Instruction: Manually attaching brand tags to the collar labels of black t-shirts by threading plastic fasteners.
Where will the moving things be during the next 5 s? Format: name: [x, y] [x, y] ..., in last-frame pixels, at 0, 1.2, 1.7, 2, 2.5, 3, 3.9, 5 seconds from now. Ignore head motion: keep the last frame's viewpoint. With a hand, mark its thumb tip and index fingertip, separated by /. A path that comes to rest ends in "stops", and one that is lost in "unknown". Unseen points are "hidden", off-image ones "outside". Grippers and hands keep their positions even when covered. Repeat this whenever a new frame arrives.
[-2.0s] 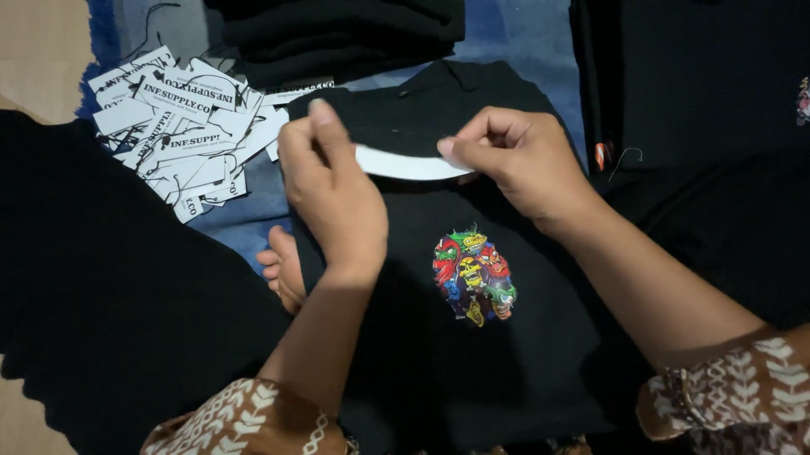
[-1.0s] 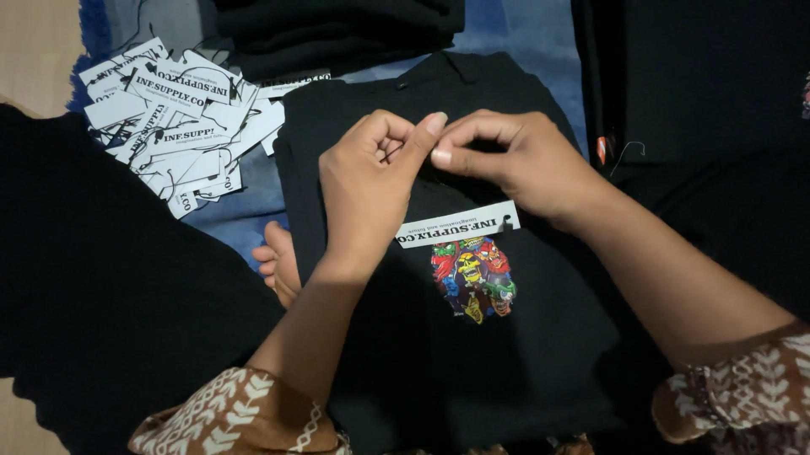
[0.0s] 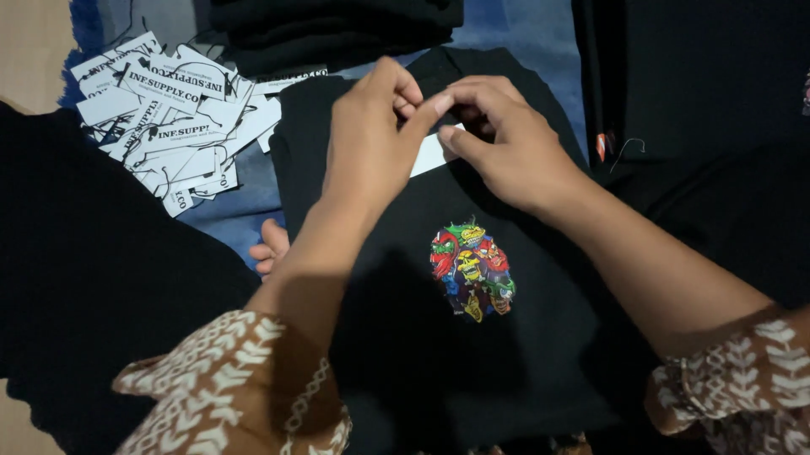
white brand tag with black string fastener: [428, 154] [427, 137] [409, 166] [430, 155] [434, 160] [410, 184] [425, 167] [432, 174]
left hand: [442, 102]/[413, 110] [430, 98]/[424, 102] [429, 109]/[420, 117] [437, 96]/[431, 105] [427, 106]/[419, 120] [401, 89]/[396, 107] [413, 80]/[411, 100] [428, 90]/[420, 88]
right hand: [452, 139]/[446, 104] [457, 88]/[462, 110] [446, 128]/[438, 111] [453, 117]/[447, 113] [449, 117]/[449, 116] [435, 131]/[432, 110] [447, 94]/[445, 94] [448, 98]/[445, 90]

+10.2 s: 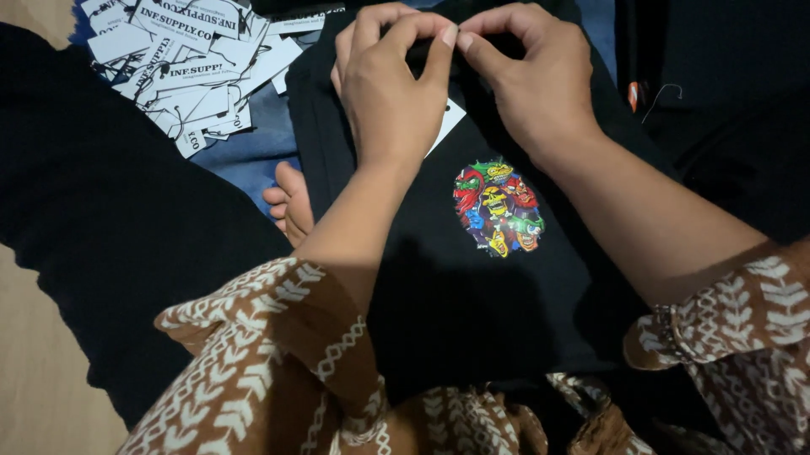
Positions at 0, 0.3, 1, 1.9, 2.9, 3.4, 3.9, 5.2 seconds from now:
white brand tag with black string fastener: [447, 124] [448, 124] [449, 126] [453, 121] [459, 53] [440, 46] [463, 65] [454, 61]
left hand: [448, 38]/[444, 40] [445, 43]/[447, 39] [452, 49]/[444, 50] [445, 53]/[439, 52] [363, 7]/outside [449, 39]/outside [494, 92]/[425, 32] [513, 103]/[449, 34]
right hand: [466, 42]/[467, 36] [464, 43]/[466, 37] [464, 52]/[467, 43] [566, 5]/outside [488, 39]/[471, 24] [468, 51]/[458, 37] [524, 18]/[513, 3] [559, 4]/outside

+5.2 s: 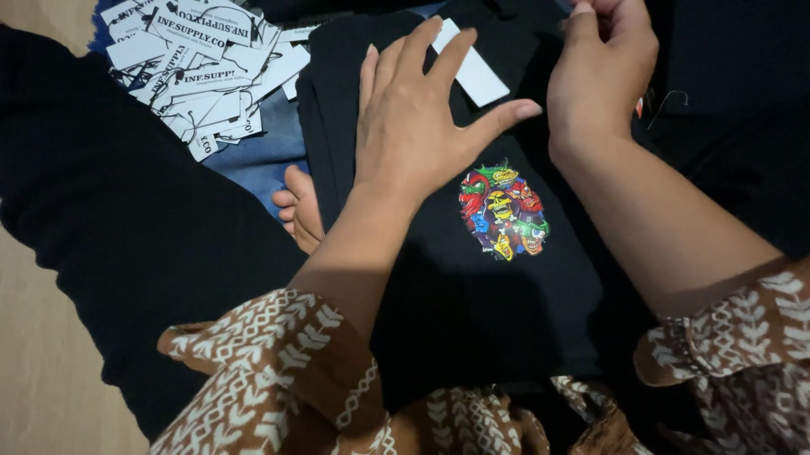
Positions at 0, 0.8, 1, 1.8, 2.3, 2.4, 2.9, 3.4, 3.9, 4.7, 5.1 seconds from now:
white brand tag with black string fastener: [472, 66] [464, 66] [466, 66] [430, 60] [437, 69] [436, 70] [432, 41] [435, 34] [433, 30] stops
left hand: [531, 113]/[468, 38] [480, 108]/[445, 36] [484, 110]/[444, 31] [389, 57]/outside [462, 110]/[447, 41] [446, 116]/[440, 40] [445, 67]/[436, 36] [436, 59]/[436, 37] [426, 53]/[430, 32] [423, 53]/[426, 35] [422, 50]/[424, 35]
right hand: [584, 11]/[575, 2] [495, 59]/[507, 58] [506, 62]/[509, 68] [517, 47]/[518, 53] [534, 40]/[534, 43] [532, 42]/[534, 44] [495, 53]/[479, 31] [445, 72]/[460, 51] [436, 64]/[470, 51] [430, 74]/[483, 63] [427, 68]/[456, 47]

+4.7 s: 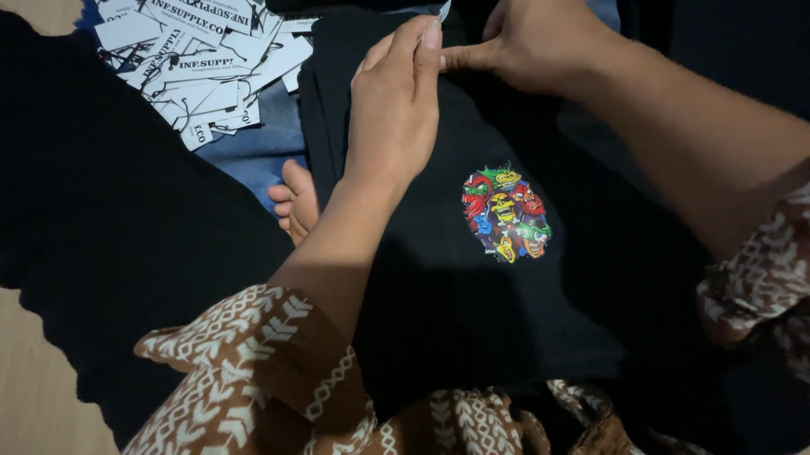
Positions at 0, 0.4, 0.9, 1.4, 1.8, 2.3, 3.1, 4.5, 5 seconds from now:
right hand: [439, 66]/[492, 57] [436, 59]/[466, 40] [438, 61]/[465, 56] [432, 65]/[464, 25] [444, 68]/[474, 57] [442, 47]/[464, 62] [476, 76]/[489, 31] [471, 63]/[454, 38] [454, 57]/[461, 38]

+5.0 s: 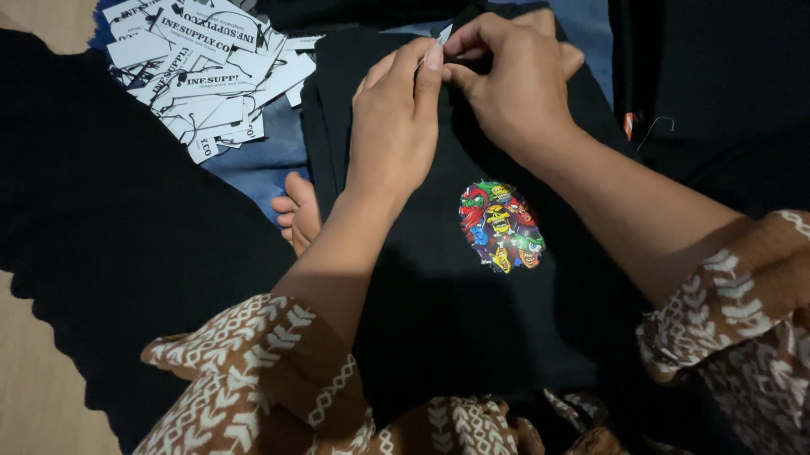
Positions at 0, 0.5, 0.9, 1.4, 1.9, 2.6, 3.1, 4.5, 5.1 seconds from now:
left hand: [435, 63]/[437, 46] [436, 63]/[435, 45] [456, 79]/[437, 46] [475, 72]/[435, 39] [453, 99]/[440, 40] [462, 72]/[446, 43] [456, 62]/[448, 41] stops
right hand: [446, 72]/[452, 54] [433, 67]/[446, 66] [455, 78]/[453, 34] [471, 78]/[461, 47] [475, 83]/[463, 43] [463, 99]/[455, 45] [471, 98]/[457, 50] [461, 69]/[482, 64] [462, 65]/[482, 81]

